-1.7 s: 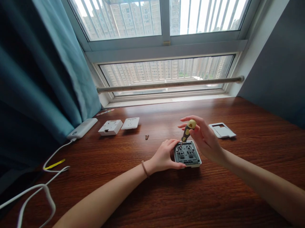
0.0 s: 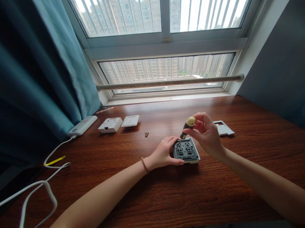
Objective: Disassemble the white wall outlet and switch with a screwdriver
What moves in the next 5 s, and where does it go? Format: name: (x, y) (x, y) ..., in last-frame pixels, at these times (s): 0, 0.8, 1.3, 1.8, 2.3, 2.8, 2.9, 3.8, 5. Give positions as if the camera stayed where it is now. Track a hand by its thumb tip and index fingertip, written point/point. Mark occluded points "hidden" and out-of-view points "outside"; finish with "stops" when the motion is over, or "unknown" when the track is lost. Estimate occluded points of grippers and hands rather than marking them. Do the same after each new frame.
yellow and black screwdriver: (186, 130) (187, 130) (188, 131) (190, 130) (187, 130) (186, 130) (185, 130) (185, 129) (175, 128)
left hand: (185, 165)/(183, 140) (185, 165)/(182, 139) (185, 165)/(183, 138) (184, 165)/(182, 139) (185, 165)/(182, 139) (185, 164)/(183, 139) (184, 164)/(183, 139) (184, 162)/(181, 135) (178, 134)/(180, 120)
right hand: (185, 130)/(191, 121) (189, 128)/(187, 120) (195, 127)/(189, 111) (187, 128)/(192, 120) (188, 130)/(187, 117) (192, 128)/(187, 108) (191, 131)/(184, 111) (186, 130)/(189, 116) (193, 165)/(185, 134)

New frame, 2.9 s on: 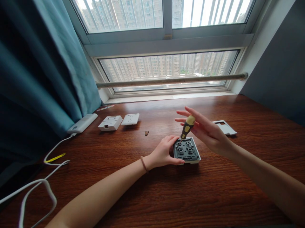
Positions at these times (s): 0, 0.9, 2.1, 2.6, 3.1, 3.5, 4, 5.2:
yellow and black screwdriver: (186, 130) (186, 129) (175, 128) (176, 129) (172, 127) (172, 127) (170, 128) (173, 132)
left hand: (184, 164)/(184, 139) (184, 162)/(182, 134) (178, 134)/(180, 120) (179, 134)/(178, 129) (176, 133)/(173, 111) (179, 132)/(175, 114) (181, 134)/(173, 123) (181, 138)/(179, 121)
right hand: (192, 130)/(185, 110) (187, 130)/(190, 115) (193, 166)/(186, 133) (194, 168)/(186, 134) (193, 163)/(184, 138) stops

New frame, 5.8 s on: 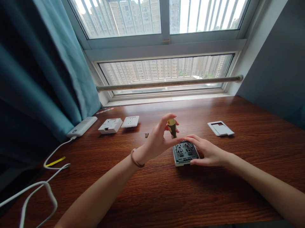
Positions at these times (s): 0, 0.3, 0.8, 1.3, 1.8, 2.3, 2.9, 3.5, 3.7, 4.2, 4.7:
yellow and black screwdriver: (173, 131) (174, 128) (172, 129) (172, 129) (172, 130) (163, 134) (163, 144) (162, 129) (163, 130) (163, 130) (166, 132)
left hand: (181, 139)/(177, 117) (177, 133)/(175, 109) (180, 138)/(175, 117) (177, 135)/(176, 117) (178, 136)/(177, 118) (173, 136)/(170, 134) (179, 144)/(172, 143) (166, 120)/(162, 121) (168, 122)/(163, 122) (169, 123)/(163, 123) (179, 135)/(170, 129)

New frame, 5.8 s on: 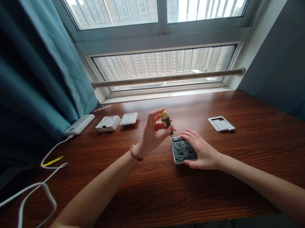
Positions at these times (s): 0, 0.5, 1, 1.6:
yellow and black screwdriver: (168, 125) (168, 127) (155, 120) (159, 143)
left hand: (172, 129)/(165, 111) (172, 131)/(165, 114) (159, 118)/(147, 101) (175, 135)/(170, 130)
right hand: (185, 163)/(178, 137) (178, 162)/(174, 136) (183, 167)/(176, 136) (185, 162)/(182, 134)

